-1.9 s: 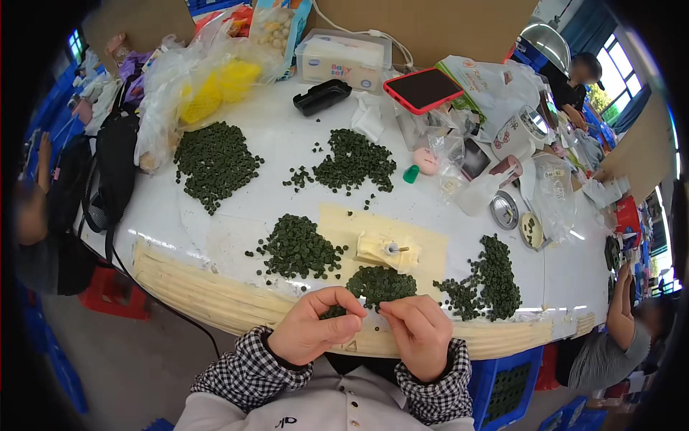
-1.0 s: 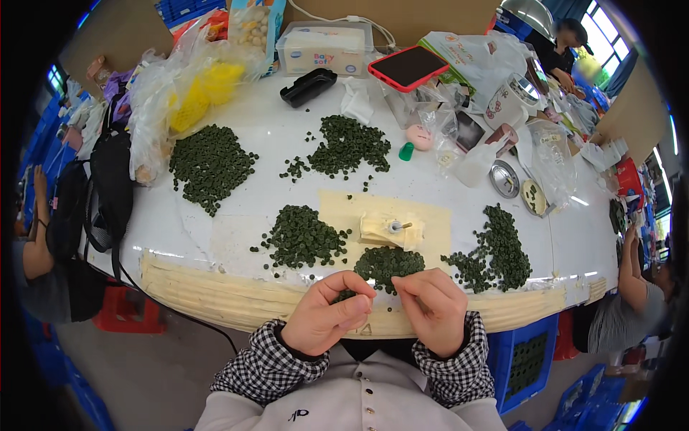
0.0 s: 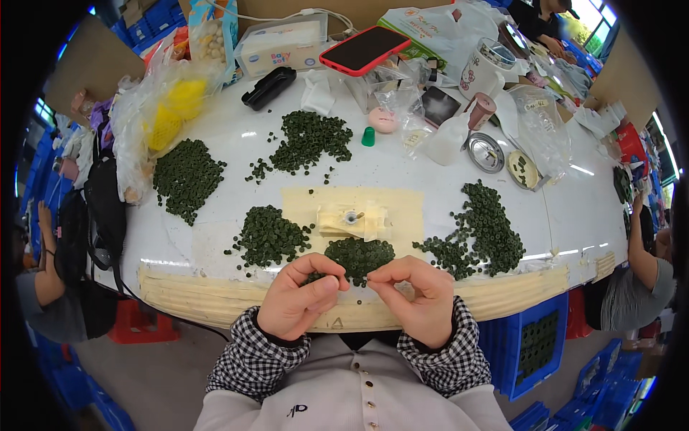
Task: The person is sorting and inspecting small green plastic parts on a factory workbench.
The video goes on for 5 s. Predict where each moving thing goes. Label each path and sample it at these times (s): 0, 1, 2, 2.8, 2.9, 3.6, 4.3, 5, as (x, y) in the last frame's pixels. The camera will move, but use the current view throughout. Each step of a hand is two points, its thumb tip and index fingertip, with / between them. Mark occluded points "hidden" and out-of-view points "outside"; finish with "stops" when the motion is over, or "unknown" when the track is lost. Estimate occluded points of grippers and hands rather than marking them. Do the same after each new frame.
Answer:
handful of small green plastic parts: (314, 279) (307, 292) (316, 285) (314, 295) (312, 296) (309, 293) (307, 294) (276, 289)
small green plastic part: (366, 280) (348, 293) (355, 285) (355, 299) (350, 300) (351, 291) (346, 289) hidden
left hand: (328, 281)/(337, 270) (344, 302)/(340, 293) (351, 299)/(343, 286) (346, 301)/(352, 296) (344, 302)/(350, 300) (340, 296)/(344, 294) (338, 292)/(341, 289) (283, 261)/(294, 244)
right hand: (378, 282)/(378, 276) (357, 298)/(358, 291) (364, 292)/(363, 284) (358, 298)/(362, 294) (357, 299)/(358, 295) (358, 293)/(358, 285) (353, 296)/(355, 287) (367, 283)/(370, 278)

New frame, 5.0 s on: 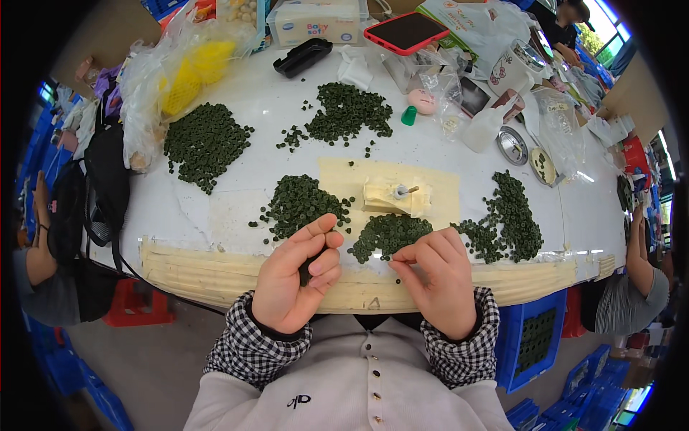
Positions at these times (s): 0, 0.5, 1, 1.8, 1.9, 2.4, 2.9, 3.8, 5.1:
handful of small green plastic parts: (308, 267) (342, 282) (345, 275) (350, 262) (348, 262) (346, 265) (342, 267) (345, 279) (301, 256)
small green plastic part: (391, 260) (404, 246) (412, 244) (397, 265) (396, 265) (390, 265) (388, 265) (388, 282) hidden
left hand: (317, 236)/(332, 219) (350, 245)/(379, 253) (369, 256)/(393, 246) (374, 263)/(385, 255) (371, 264)/(380, 258) (379, 276)/(380, 258) (378, 278)/(377, 263) (379, 283)/(387, 278) (299, 225)/(317, 225)
right hand: (403, 265)/(407, 258) (411, 251)/(413, 246) (420, 254)/(420, 244) (405, 270)/(411, 263) (402, 271)/(409, 264) (400, 269)/(405, 262) (398, 272)/(403, 264) (397, 282)/(399, 273) (411, 281)/(412, 261)

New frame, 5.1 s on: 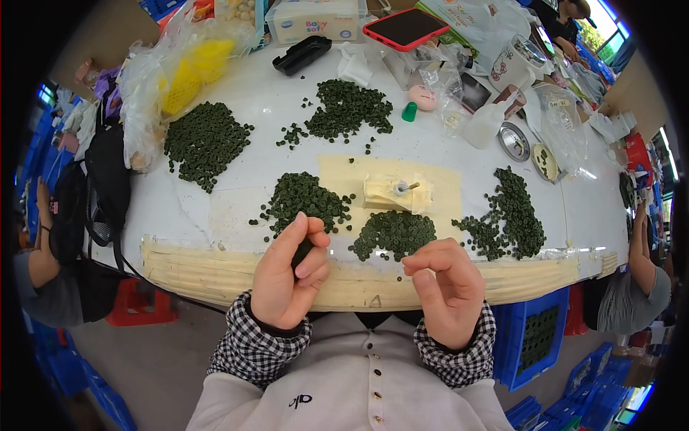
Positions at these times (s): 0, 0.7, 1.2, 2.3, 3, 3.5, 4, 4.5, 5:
handful of small green plastic parts: (301, 254) (301, 268) (316, 277) (342, 278) (340, 281) (319, 276) (315, 289) (339, 249) (341, 247)
left hand: (299, 222)/(317, 222) (305, 242)/(319, 224) (323, 250)/(336, 233) (342, 245)/(362, 249) (338, 249)/(361, 250) (322, 242)/(342, 238) (333, 256)/(351, 239) (359, 248)/(372, 237) (360, 245)/(375, 238)

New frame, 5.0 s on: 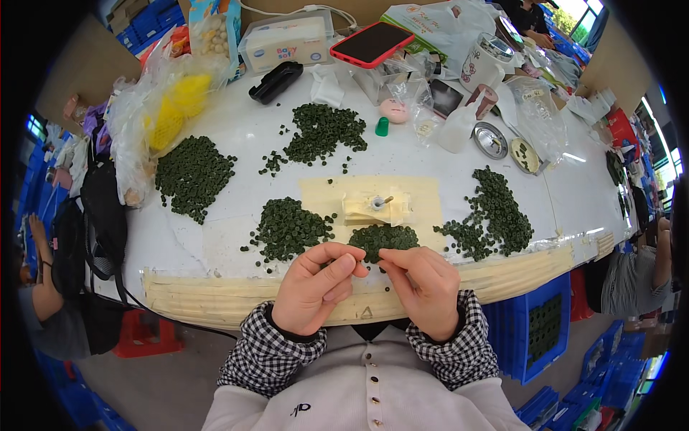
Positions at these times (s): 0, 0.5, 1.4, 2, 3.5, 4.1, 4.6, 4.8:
handful of small green plastic parts: (326, 265) (327, 269) (328, 273) (325, 275) (336, 285) (329, 285) (290, 269) (294, 278)
small green plastic part: (380, 256) (380, 265) (374, 271) (366, 270) (376, 283) (370, 281) hidden hidden
left hand: (344, 261)/(358, 253) (345, 266)/(355, 256) (356, 284)/(359, 264) (359, 280)/(359, 266) (368, 285)/(377, 280) (363, 284)/(368, 278) (285, 243)/(299, 242) (292, 249)/(307, 235)
right hand: (389, 268)/(390, 256) (390, 274)/(388, 261) (383, 278)/(384, 268) (380, 275)/(382, 266) (386, 284)/(384, 277) (381, 282)/(378, 273) (405, 265)/(407, 258) (383, 273)/(387, 268)

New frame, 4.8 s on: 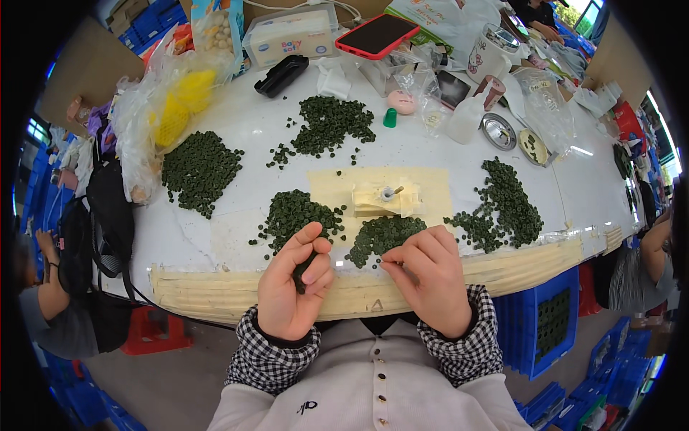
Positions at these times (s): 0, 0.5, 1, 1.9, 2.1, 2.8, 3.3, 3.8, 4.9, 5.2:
handful of small green plastic parts: (303, 272) (322, 280) (329, 290) (328, 290) (333, 281) (336, 274) (338, 269) (333, 274) (341, 276) (346, 281)
small green plastic part: hidden hidden hidden (400, 242) (398, 246) (404, 252) (381, 268) (374, 273) (378, 283) (385, 286)
left hand: (301, 241)/(316, 228) (318, 244)/(345, 246) (323, 242)/(326, 278) (326, 245)/(336, 277) (341, 250)/(363, 251) (350, 258)/(364, 243) (357, 273)/(363, 261) (365, 284)/(363, 270) (371, 290)/(372, 274) (376, 292)/(380, 285)
right hand: (393, 266)/(397, 260) (404, 253)/(409, 247) (406, 249)/(412, 244) (413, 250)/(412, 243) (410, 252)/(410, 246) (414, 257)/(416, 247) (391, 275)/(392, 266) (387, 276)/(387, 267) (389, 288)/(394, 278) (394, 286)/(401, 281)

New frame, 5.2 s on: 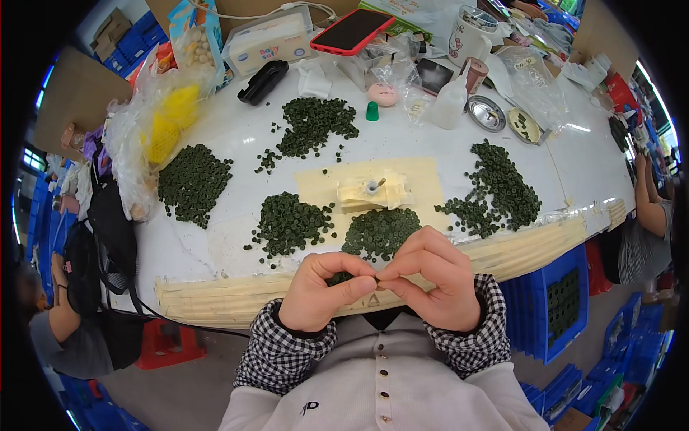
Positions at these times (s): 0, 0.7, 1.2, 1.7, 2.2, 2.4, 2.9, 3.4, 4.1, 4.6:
handful of small green plastic parts: (338, 278) (333, 277) (327, 271) (291, 275) (317, 278) (320, 286) (326, 282) (332, 277) (327, 284) (328, 276)
small green plastic part: (377, 280) (374, 267) (364, 261) hidden hidden hidden hidden hidden hidden hidden
small green plastic part: hidden hidden hidden hidden (377, 244) (377, 246) (370, 269) (368, 267) stops
left hand: (369, 287)/(373, 279) (364, 274)/(367, 272) (354, 268)/(359, 265) (290, 249)/(301, 230) (309, 249)/(333, 244) (320, 249)/(345, 236) (336, 268)/(350, 254) (348, 278)/(355, 263) (360, 281)/(357, 265) (355, 278)/(354, 262)
right hand: (386, 279)/(391, 273) (389, 269)/(385, 260) (390, 260)/(390, 251) (391, 249)/(394, 242) (387, 248)/(391, 243) (389, 249)/(392, 243) (376, 274)/(381, 264) (379, 270)/(374, 266) (377, 269)/(373, 266) (381, 274)/(379, 265)

